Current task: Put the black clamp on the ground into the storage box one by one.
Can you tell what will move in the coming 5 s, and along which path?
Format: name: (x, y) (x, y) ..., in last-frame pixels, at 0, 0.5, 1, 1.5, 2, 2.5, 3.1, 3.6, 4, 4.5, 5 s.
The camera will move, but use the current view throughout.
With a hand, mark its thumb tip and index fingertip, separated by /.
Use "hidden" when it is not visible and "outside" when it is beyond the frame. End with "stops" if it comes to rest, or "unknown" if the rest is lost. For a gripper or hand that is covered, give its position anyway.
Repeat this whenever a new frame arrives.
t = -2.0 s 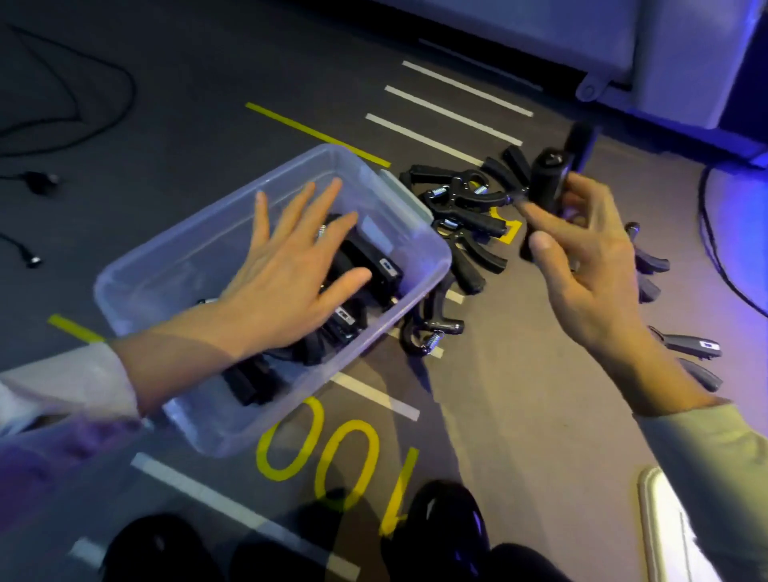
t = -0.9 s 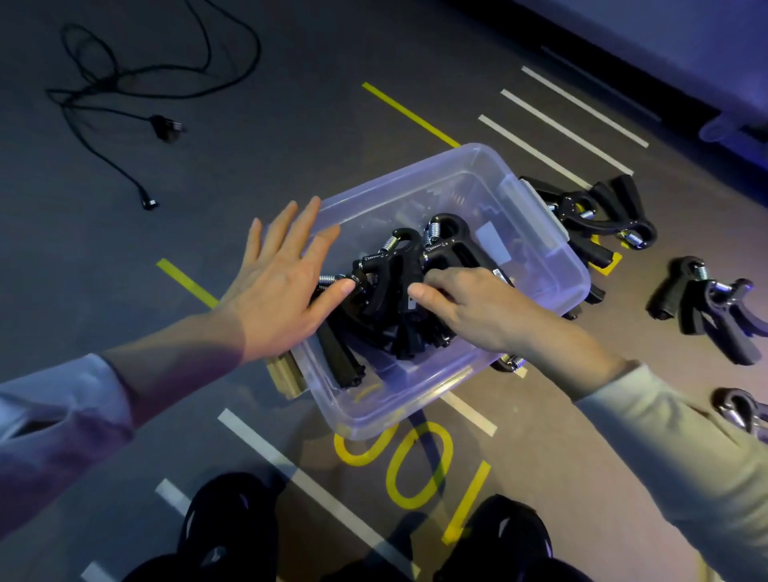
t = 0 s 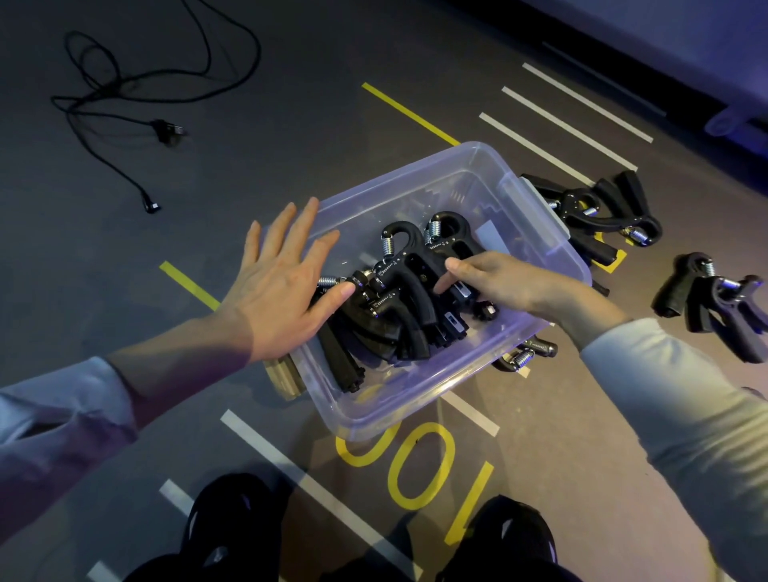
black hand gripper: (760, 416) (760, 416) (760, 416) (760, 416) (760, 416) (760, 416) (763, 422) (735, 381) (735, 342) (620, 204) (367, 279)
left hand: (353, 281)/(334, 226) (355, 284)/(335, 228) (354, 284)/(333, 231) (419, 282)/(399, 221) (620, 361)/(603, 288) (631, 356)/(589, 310) (635, 359)/(591, 311) (634, 360)/(596, 309) (624, 352)/(597, 287) (458, 280)/(444, 202) (311, 259)/(306, 206)
right hand: (442, 260)/(435, 293) (440, 297)/(424, 302) (396, 345)/(387, 309) (432, 293)/(434, 227) (668, 344)/(689, 335) (727, 412)/(721, 408) (725, 425)/(712, 407) (714, 374)/(688, 367) outside/(757, 315) (636, 252)/(589, 183) (348, 284)/(338, 262)

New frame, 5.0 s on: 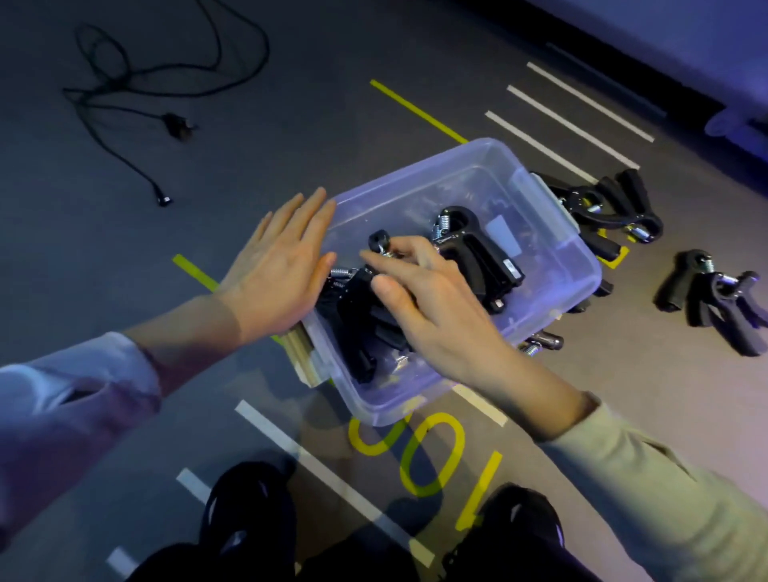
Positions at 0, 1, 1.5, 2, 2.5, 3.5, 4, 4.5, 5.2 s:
black hand gripper: (386, 270) (361, 303) (350, 295) stops
black hand gripper: (734, 308) (734, 308) (734, 308) (734, 308) (734, 308) (716, 303) outside (542, 225) (470, 241)
left hand: (332, 250)/(326, 198) (323, 250)/(339, 198) (345, 251)/(349, 195) (591, 289)/(558, 203) (683, 313)/(653, 238) (691, 287)/(653, 230) (625, 314)/(591, 235) (456, 267)/(421, 188) (443, 271)/(415, 198)
right hand: (375, 273)/(360, 253) (357, 281)/(347, 288) (354, 312)/(353, 256) (580, 273)/(603, 234) (696, 294)/(740, 277) (686, 295)/(683, 298) outside/(761, 154) (636, 158)/(518, 195) (457, 237)/(460, 212)

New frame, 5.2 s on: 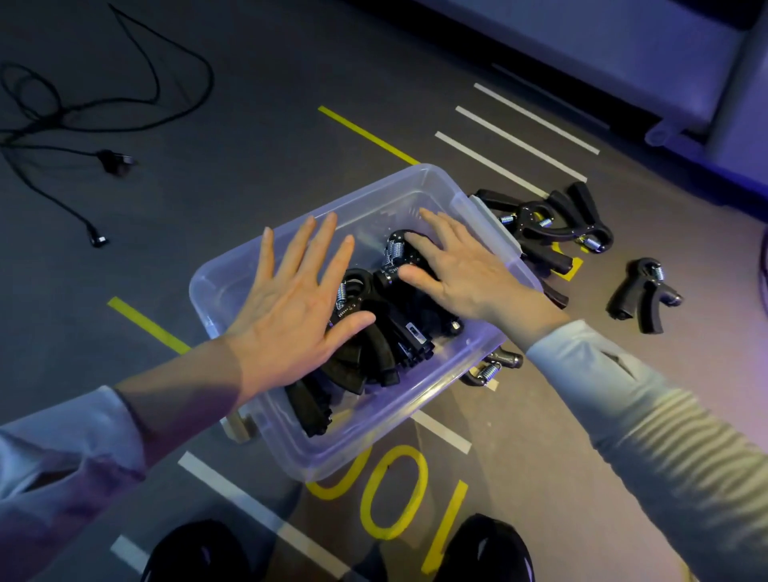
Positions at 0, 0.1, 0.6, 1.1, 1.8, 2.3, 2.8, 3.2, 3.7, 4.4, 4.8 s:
black hand gripper: (643, 293) (643, 293) (643, 293) (643, 293) (643, 293) (640, 289) (605, 232) (391, 261) (371, 313) (365, 324) (367, 314)
left hand: (374, 307)/(346, 231) (374, 310)/(346, 235) (377, 310)/(346, 242) (477, 310)/(449, 234) (593, 327)/(572, 251) (582, 333)/(561, 259) (493, 347)/(468, 261) (388, 345)/(362, 250) (332, 341)/(336, 301) (358, 345)/(352, 265) (359, 362)/(353, 278)
right hand: (394, 268)/(403, 239) (389, 283)/(397, 242) (396, 316)/(394, 268) (446, 257)/(447, 228) (594, 298)/(605, 293) (611, 292)/(603, 294) (632, 271)/(625, 242) (402, 344)/(397, 287) (359, 397)/(356, 331) (378, 310)/(362, 298) (366, 360)/(380, 320)

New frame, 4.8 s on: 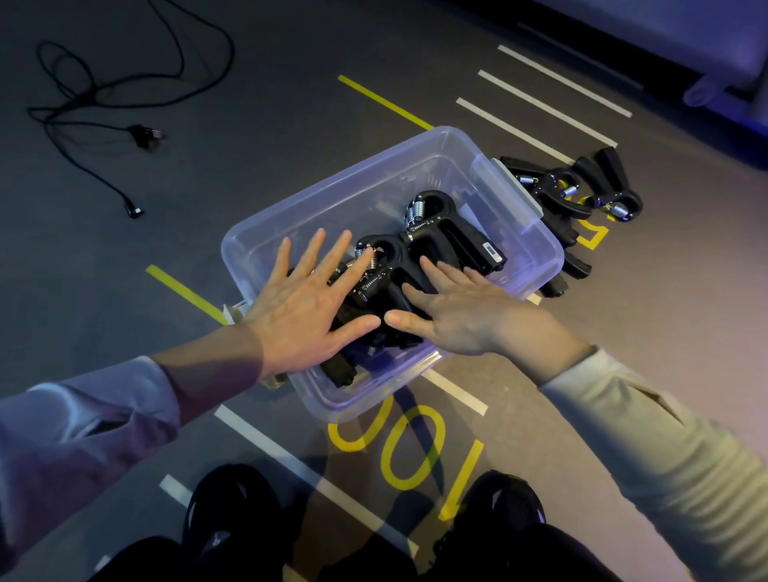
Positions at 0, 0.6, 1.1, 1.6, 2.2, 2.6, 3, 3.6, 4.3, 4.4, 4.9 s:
black hand gripper: (557, 214) (557, 214) (557, 214) (557, 214) (546, 246) (616, 174) (384, 257) (328, 351) stops
left hand: (379, 316)/(373, 239) (403, 317)/(381, 221) (534, 316)/(522, 230) (537, 313)/(523, 261) (549, 308)/(534, 247) (539, 325)/(514, 244) (336, 264)/(305, 209) (305, 308)/(293, 234) (407, 288)/(377, 216) (453, 280)/(428, 196) (605, 268)/(574, 200)
right hand: (386, 317)/(399, 283) (371, 282)/(397, 218) (567, 274)/(579, 252) (543, 251)/(550, 223) (564, 235)/(548, 219) (630, 226)/(635, 186) (414, 318)/(391, 278) (279, 396)/(298, 329) (340, 322)/(339, 305) (390, 291)/(388, 267) (593, 234)/(616, 207)

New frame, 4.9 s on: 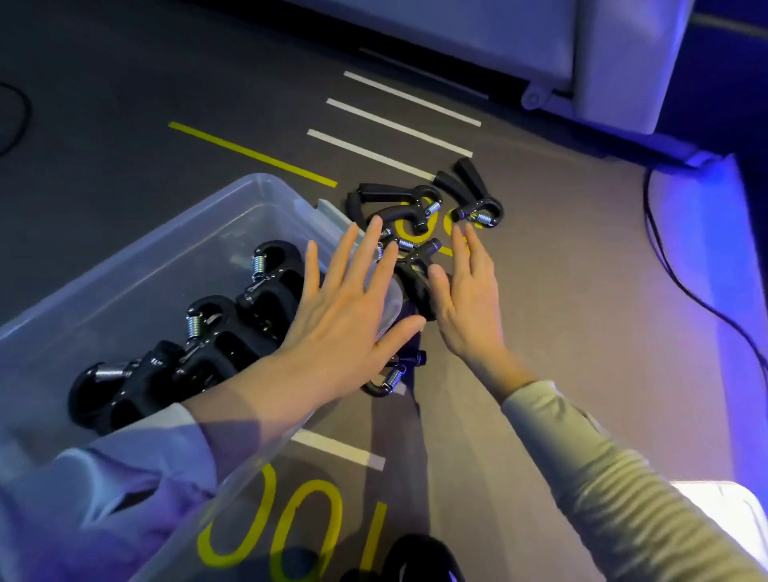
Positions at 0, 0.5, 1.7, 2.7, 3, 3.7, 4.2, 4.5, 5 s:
black hand gripper: (415, 266) (420, 266) (424, 175) (255, 264) (280, 274) (265, 292) (282, 289) stops
left hand: (427, 310)/(395, 236) (442, 294)/(418, 251) (331, 288)/(280, 173) (178, 373)/(143, 259) (193, 373)/(158, 259) (216, 379)/(186, 268) (239, 378)/(210, 267) (289, 362)/(258, 255) (409, 315)/(382, 219)
right hand: (435, 261)/(457, 226) (425, 281)/(418, 268) (397, 259)/(430, 191) (295, 257)/(261, 277) (319, 233)/(303, 266) (248, 347)/(255, 297) (260, 337)/(264, 288) (285, 280)/(296, 223) (407, 243)/(420, 211)

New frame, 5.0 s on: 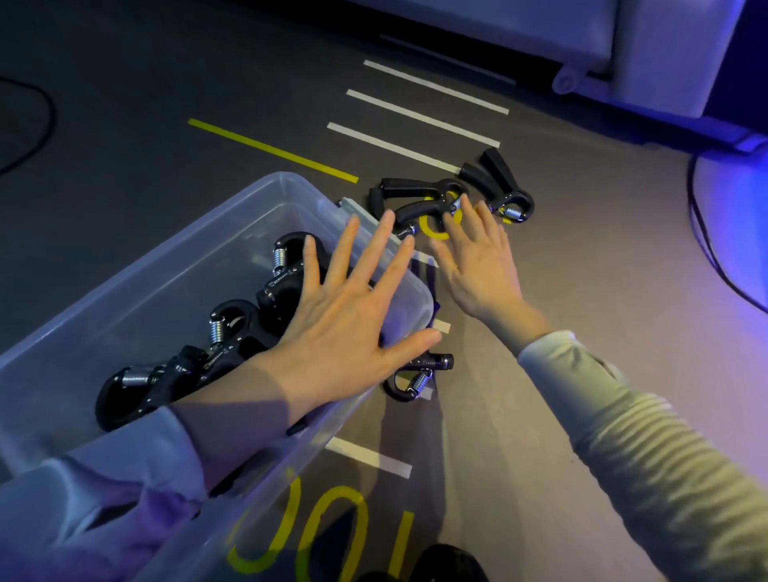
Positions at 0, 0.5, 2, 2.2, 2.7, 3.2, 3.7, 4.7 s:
black hand gripper: (426, 202) (426, 202) (448, 137) (275, 280) (212, 360) (206, 362) (211, 360) (208, 392)
left hand: (443, 324)/(412, 219) (454, 286)/(428, 219) (279, 278)/(234, 174) (168, 363)/(107, 245) (149, 426)/(108, 321) (208, 423)/(197, 329) (204, 416)/(210, 339) (244, 456)/(232, 364)
right hand: (434, 242)/(448, 207) (419, 236)/(428, 196) (421, 239)/(422, 203) (326, 361)/(327, 313) (221, 445)/(277, 380) (236, 370)/(254, 318) (216, 419)/(235, 330) (219, 467)/(253, 438)

